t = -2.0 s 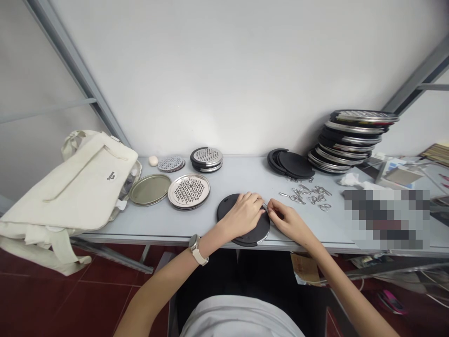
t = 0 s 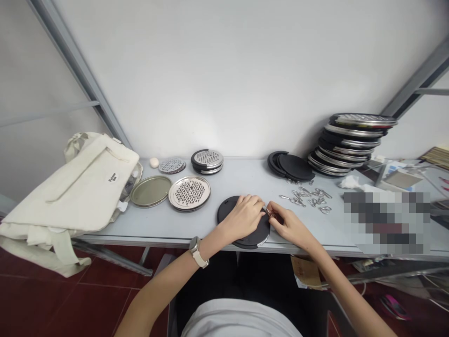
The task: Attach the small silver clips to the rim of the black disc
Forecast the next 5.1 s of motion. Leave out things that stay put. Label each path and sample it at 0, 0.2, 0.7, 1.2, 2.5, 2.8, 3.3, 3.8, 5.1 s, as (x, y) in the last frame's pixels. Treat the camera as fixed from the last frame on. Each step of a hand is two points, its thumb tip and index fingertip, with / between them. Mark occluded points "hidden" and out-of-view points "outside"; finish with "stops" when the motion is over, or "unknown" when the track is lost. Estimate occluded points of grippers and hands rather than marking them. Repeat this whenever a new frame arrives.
right hand: (271, 217)/(274, 219) (270, 218)/(273, 219) (272, 215)/(273, 219) (270, 214)/(274, 218) (270, 215)/(273, 219) (271, 211)/(275, 217) (269, 208)/(270, 214) stops

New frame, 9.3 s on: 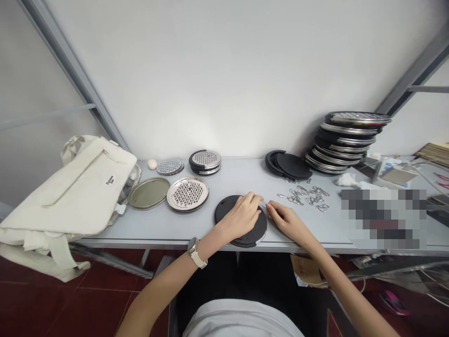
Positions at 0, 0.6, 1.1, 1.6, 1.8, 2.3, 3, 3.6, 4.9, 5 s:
right hand: (267, 206)/(273, 217) (263, 207)/(264, 216) (265, 209)/(266, 218) (264, 209)/(267, 218) (265, 209)/(267, 218) (266, 207)/(271, 216) (264, 207)/(262, 214) (265, 209)/(269, 217) stops

